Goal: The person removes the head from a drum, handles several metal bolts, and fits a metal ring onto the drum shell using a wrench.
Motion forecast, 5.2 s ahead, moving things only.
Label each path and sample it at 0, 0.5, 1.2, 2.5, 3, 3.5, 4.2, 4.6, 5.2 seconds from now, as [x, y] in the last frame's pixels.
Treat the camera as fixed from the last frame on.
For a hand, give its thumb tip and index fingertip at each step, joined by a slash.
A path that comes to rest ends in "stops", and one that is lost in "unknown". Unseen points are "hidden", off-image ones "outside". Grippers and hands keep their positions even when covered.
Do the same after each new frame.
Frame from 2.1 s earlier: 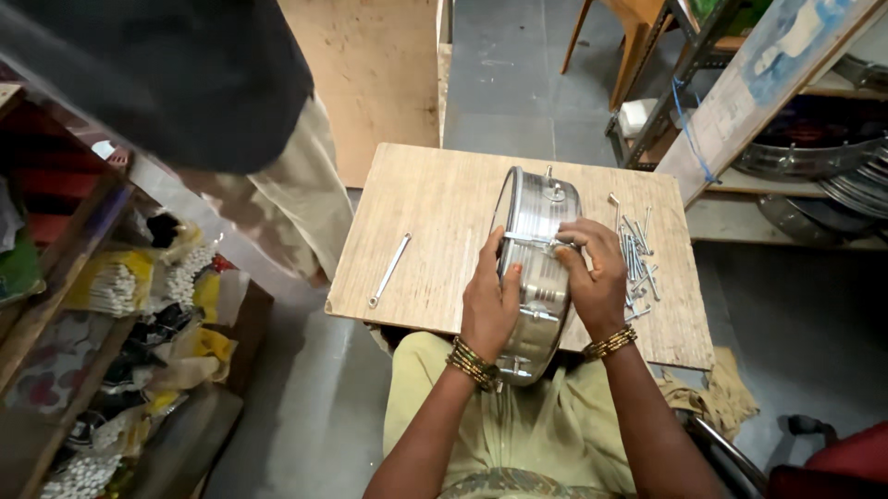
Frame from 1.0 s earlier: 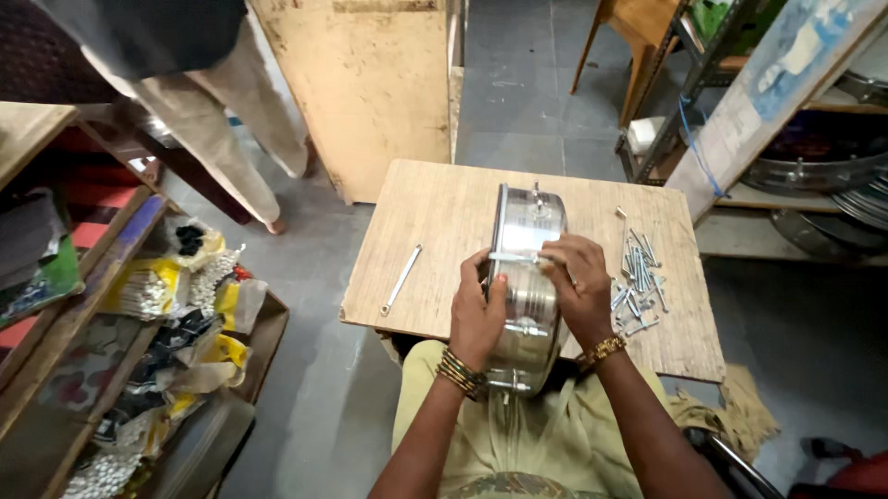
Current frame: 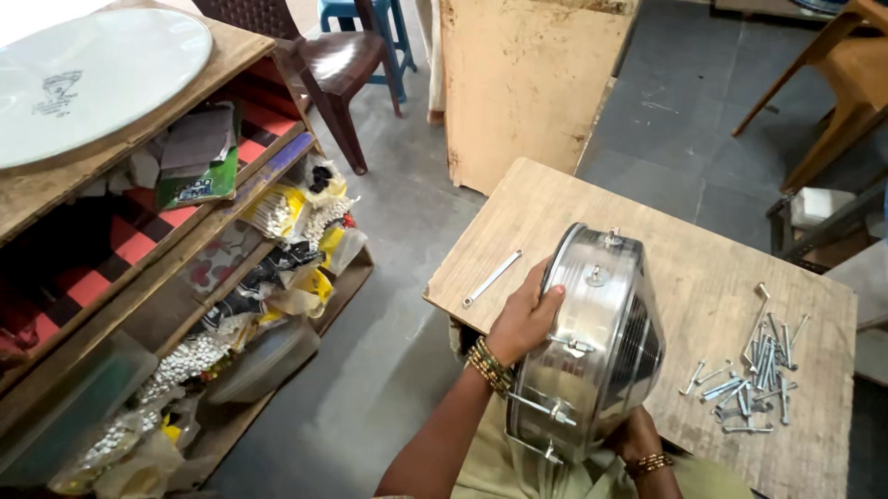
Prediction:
shiny steel drum: [588, 342] [590, 346] [617, 301] [652, 324] [662, 323] [652, 323] [649, 335] [659, 337] [662, 338]
metal hook bolt: hidden hidden hidden [731, 391] [598, 497] [601, 477] [746, 357] [726, 310] [717, 302]
left hand: [558, 288]/[554, 257] [548, 309]/[543, 273] [567, 300]/[561, 264] [612, 297]/[611, 261] [628, 297]/[626, 261] [624, 292]/[622, 252] [625, 300]/[625, 259] [634, 308]/[634, 267] [638, 312]/[635, 268]
right hand: [622, 384]/[603, 387] [637, 369]/[618, 365] [647, 354]/[639, 355] [702, 395]/[706, 391] [608, 478]/[596, 478] [605, 490]/[598, 482] [747, 367]/[748, 354] [744, 313]/[727, 314] [713, 297]/[710, 287]

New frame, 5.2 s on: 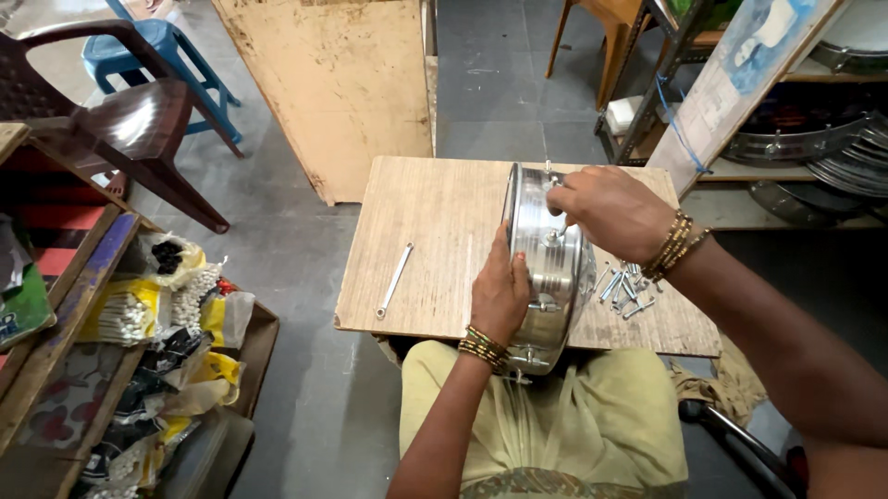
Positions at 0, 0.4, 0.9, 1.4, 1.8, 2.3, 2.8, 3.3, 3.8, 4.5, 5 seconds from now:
shiny steel drum: [547, 269] [548, 265] [547, 262] [547, 264] [542, 261] [548, 260] [548, 263] [556, 265] [552, 268] [540, 265] [527, 262]
metal hook bolt: [563, 226] [564, 224] [549, 225] [547, 220] [545, 221] [543, 221] [515, 221] stops
left hand: [520, 256]/[503, 220] [522, 250]/[506, 214] [522, 244]/[505, 208] [524, 245]/[507, 209] [516, 244]/[500, 210] [523, 246]/[501, 203] [522, 246]/[504, 204] [534, 258]/[518, 213] [531, 262]/[515, 217] [513, 261]/[493, 220] [497, 251]/[476, 214]
right hand: [567, 219]/[562, 212] [576, 211]/[578, 193] [563, 229]/[570, 221] [560, 232]/[564, 224] [579, 235]/[576, 217] [575, 234]/[582, 222] [590, 236]/[591, 218] [591, 204]/[602, 182] [580, 204]/[604, 176] [560, 225]/[592, 183] [536, 310]/[544, 280]

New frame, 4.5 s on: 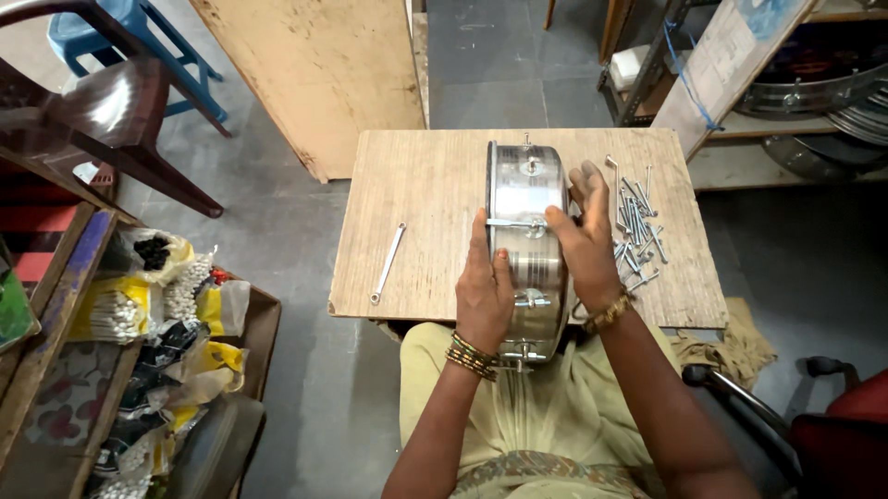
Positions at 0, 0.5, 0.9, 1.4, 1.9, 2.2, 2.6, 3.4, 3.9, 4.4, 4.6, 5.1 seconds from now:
shiny steel drum: [529, 254] [515, 252] [515, 251] [511, 247] [514, 249] [518, 252] [523, 257] [537, 263] [540, 266] [537, 263] stops
metal hook bolt: [518, 223] [518, 223] [518, 223] [518, 223] [518, 223] [518, 223] [518, 223] [518, 223] [518, 223] [550, 239] [545, 241] [532, 249]
metal hook bolt: [530, 301] [530, 301] [505, 278] [513, 267] [524, 275] [529, 281] [554, 318] stops
left hand: [500, 251]/[477, 209] [482, 240]/[459, 202] [491, 238]/[468, 203] [481, 233]/[454, 198] [483, 238]/[456, 204] [488, 239]/[460, 204] [491, 245]/[466, 206] [513, 268]/[490, 226] [514, 272]/[493, 230] [510, 270]/[488, 228] stops
right hand: [550, 210]/[584, 161] [525, 301]/[533, 271] [509, 290]/[525, 269] [539, 282]/[542, 267] [540, 281]/[540, 267] [541, 282]/[542, 269] [554, 269]/[551, 254] [558, 215]/[562, 198] [554, 212]/[578, 172] [554, 240]/[556, 232] [552, 234]/[552, 230] [554, 244]/[555, 232]

